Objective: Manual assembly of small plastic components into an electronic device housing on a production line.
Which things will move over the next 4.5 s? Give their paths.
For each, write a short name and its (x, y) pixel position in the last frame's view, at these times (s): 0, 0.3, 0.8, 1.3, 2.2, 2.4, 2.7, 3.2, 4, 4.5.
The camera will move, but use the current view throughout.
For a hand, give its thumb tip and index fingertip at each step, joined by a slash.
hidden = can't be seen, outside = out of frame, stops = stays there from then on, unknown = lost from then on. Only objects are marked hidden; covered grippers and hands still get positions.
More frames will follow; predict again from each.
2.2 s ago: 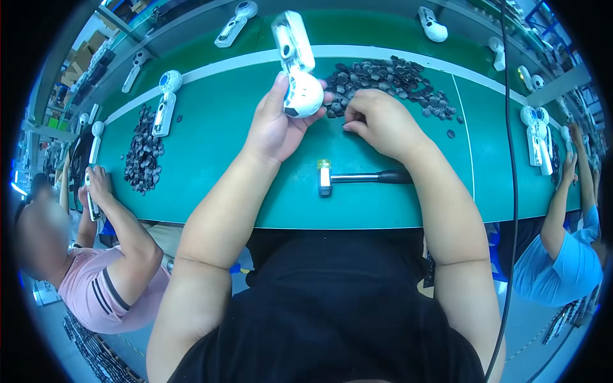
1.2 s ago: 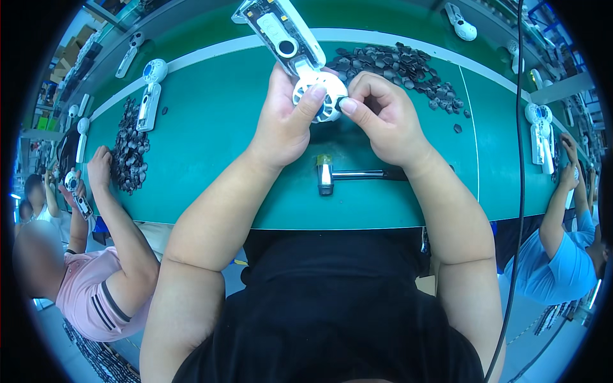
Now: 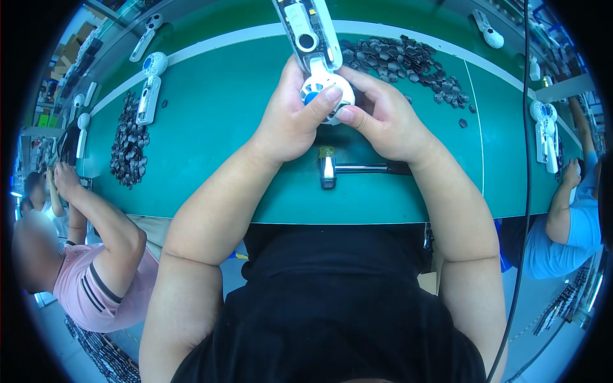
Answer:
right hand: (332, 114)/(325, 73) (331, 117)/(329, 70) (332, 116)/(328, 76) (332, 120)/(330, 72) (330, 115)/(328, 76) (331, 114)/(328, 81) (334, 111)/(327, 81) (332, 111)/(327, 86) (338, 110)/(326, 78) (345, 101)/(327, 75)

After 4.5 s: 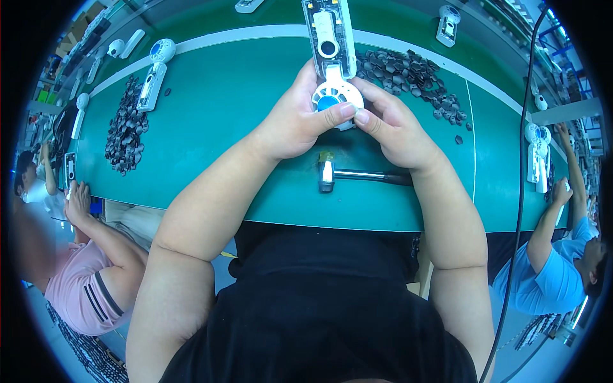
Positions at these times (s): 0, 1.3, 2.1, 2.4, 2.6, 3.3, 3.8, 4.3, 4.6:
white handheld fan with ball-shaped head: (332, 63) (322, 59) (320, 60) (321, 59) (322, 61) (336, 69) (337, 77) (340, 72) (332, 70)
black pentagonal plastic cap: hidden (355, 122) (354, 102) (352, 101) (356, 98) hidden hidden hidden hidden
left hand: (358, 108)/(343, 60) (328, 72)/(339, 60) (338, 77)/(336, 57) (341, 77)/(338, 58) (351, 88)/(337, 60) (357, 110)/(350, 66) (353, 100)/(347, 67) (350, 90)/(348, 65) (348, 91)/(342, 64)
right hand: (353, 112)/(337, 84) (361, 120)/(368, 120) (355, 100)/(365, 106) (355, 98)/(367, 104) (355, 97)/(367, 103) (349, 126)/(343, 71) (337, 142)/(332, 85) stops

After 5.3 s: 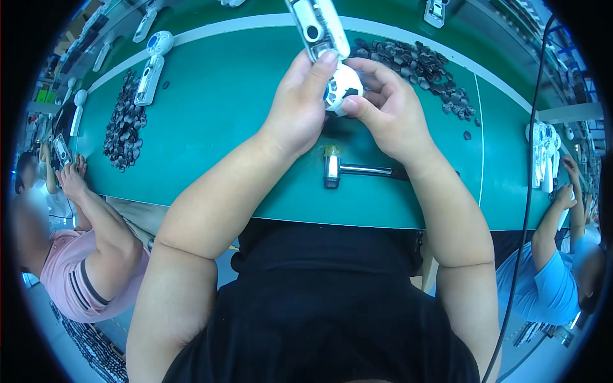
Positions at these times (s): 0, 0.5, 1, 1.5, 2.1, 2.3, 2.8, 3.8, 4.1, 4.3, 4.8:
white handheld fan with ball-shaped head: (325, 48) (303, 44) (314, 47) (313, 47) (314, 49) (314, 49) (323, 51) (332, 55) (329, 49) (307, 42) (318, 38)
black pentagonal plastic cap: (351, 94) (355, 98) (386, 105) (360, 102) (368, 102) (382, 100) (351, 99) (343, 114) (341, 96) (339, 84) (350, 84)
black pentagonal plastic cap: hidden hidden hidden hidden hidden hidden hidden (421, 107) (421, 107) (421, 107) (408, 103)
left hand: (331, 55)/(343, 51) (302, 40)/(323, 46) (314, 46)/(331, 47) (314, 47)/(330, 46) (318, 46)/(330, 48) (317, 46)/(331, 48) (334, 61)/(338, 49) (352, 80)/(346, 51) (348, 75)/(339, 47) (330, 63)/(325, 38) (341, 65)/(325, 35)
right hand: (339, 108)/(342, 67) (357, 100)/(368, 91) (387, 112)/(391, 116) (362, 106)/(370, 101) (363, 114)/(380, 107) (368, 109)/(392, 105) (353, 96)/(364, 100) (341, 116)/(343, 68) (349, 98)/(347, 67) (422, 83)/(432, 72) (409, 105)/(421, 99)

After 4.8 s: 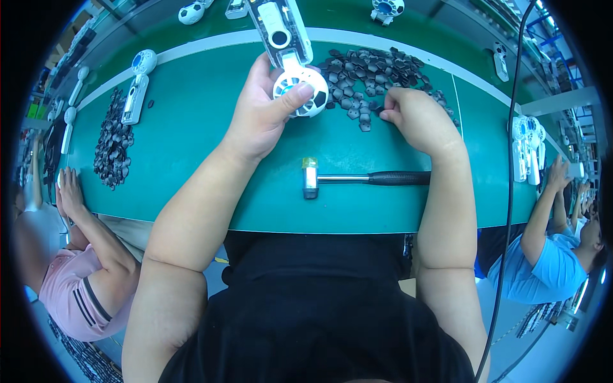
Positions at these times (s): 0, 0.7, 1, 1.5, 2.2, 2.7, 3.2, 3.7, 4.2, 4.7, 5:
white handheld fan with ball-shaped head: (288, 56) (296, 60) (298, 61) (304, 61) (309, 68) (315, 72) (322, 75) (318, 73) (314, 74) (322, 78) (344, 87)
black pentagonal plastic cap: (321, 99) (325, 106) (327, 108) (328, 110) (328, 119) (331, 122) (328, 126) (326, 127) (325, 126) hidden hidden
black pentagonal plastic cap: (380, 112) (362, 96) (372, 88) (362, 105) (364, 110) (364, 111) (340, 122) (367, 99) (357, 105) (339, 116) (338, 125)
left hand: (309, 82)/(297, 51) (320, 94)/(306, 60) (322, 96)/(313, 64) (321, 94)/(322, 70) (327, 101)/(325, 73) (332, 106)/(331, 79) (331, 112)/(330, 81) (329, 112)/(332, 81) (327, 111)/(330, 80) (330, 118)/(332, 86) (339, 135)/(338, 99)
right hand: (383, 114)/(395, 106) (362, 101)/(372, 98) (375, 94)/(385, 91) (364, 104)/(375, 105) (366, 107)/(375, 107) (364, 107)/(373, 106) (342, 121)/(348, 116) (371, 108)/(375, 106) (366, 112)/(367, 109) (342, 121)/(348, 114) (337, 126)/(343, 125)

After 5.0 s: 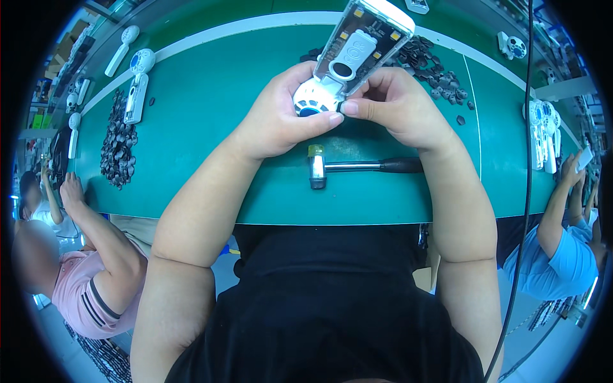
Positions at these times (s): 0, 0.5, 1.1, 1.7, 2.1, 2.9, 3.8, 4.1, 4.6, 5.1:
white handheld fan with ball-shaped head: (347, 67) (346, 69) (342, 75) (338, 65) (325, 64) (322, 60) (343, 69) (363, 83) (322, 46) (305, 31)
black pentagonal plastic cap: (341, 107) (337, 103) (334, 109) (333, 101) (334, 99) (338, 95) (343, 104) (343, 118) (330, 85) (316, 66)
left hand: (344, 119)/(342, 80) (349, 120)/(341, 81) (340, 119)/(341, 82) (342, 116)/(338, 73) (340, 111)/(332, 71) (345, 116)/(333, 67) (344, 113)/(344, 77) (356, 131)/(353, 84) (304, 55)/(339, 53) (267, 36)/(319, 36)
right hand: (342, 109)/(348, 108) (336, 105)/(347, 110) (340, 110)/(347, 103) (333, 103)/(348, 104) (329, 91)/(342, 96) (340, 91)/(346, 97) (342, 104)/(337, 75) (340, 123)/(330, 94) (359, 91)/(360, 70) (364, 153)/(364, 129)

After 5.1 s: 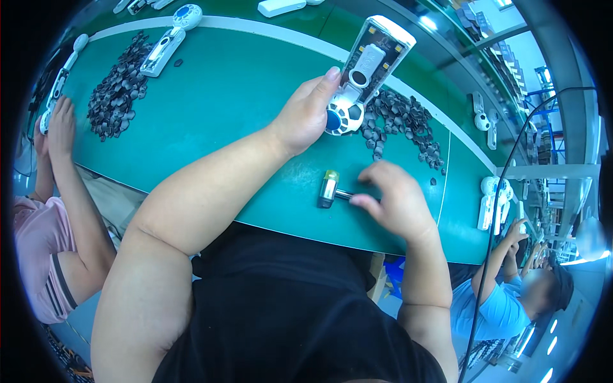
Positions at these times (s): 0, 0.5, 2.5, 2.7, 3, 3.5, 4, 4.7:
white handheld fan with ball-shaped head: (361, 79) (388, 109) (366, 84) (372, 88) (380, 97) (380, 107) (342, 99) (367, 96)
black pentagonal plastic cap: (355, 112) hidden (375, 139) (377, 133) (366, 126) (362, 133) (360, 131) (358, 128)
black pentagonal plastic cap: (433, 182) (433, 182) (433, 182) (433, 182) (433, 182) (433, 182) (433, 182) (371, 161)
left hand: (335, 69)/(365, 87) (369, 108)/(361, 96) (365, 110)/(362, 91) (366, 128)/(364, 96) (368, 137)/(367, 103) (366, 144)/(368, 113) (350, 135)/(348, 109) (359, 128)/(361, 109)
right hand: (359, 193)/(366, 174) (355, 125)/(360, 119) (374, 135)/(387, 135) (380, 128)/(392, 129) (371, 124)/(372, 125) (363, 131)/(363, 111) (343, 137)/(347, 109) (427, 182)/(432, 179)

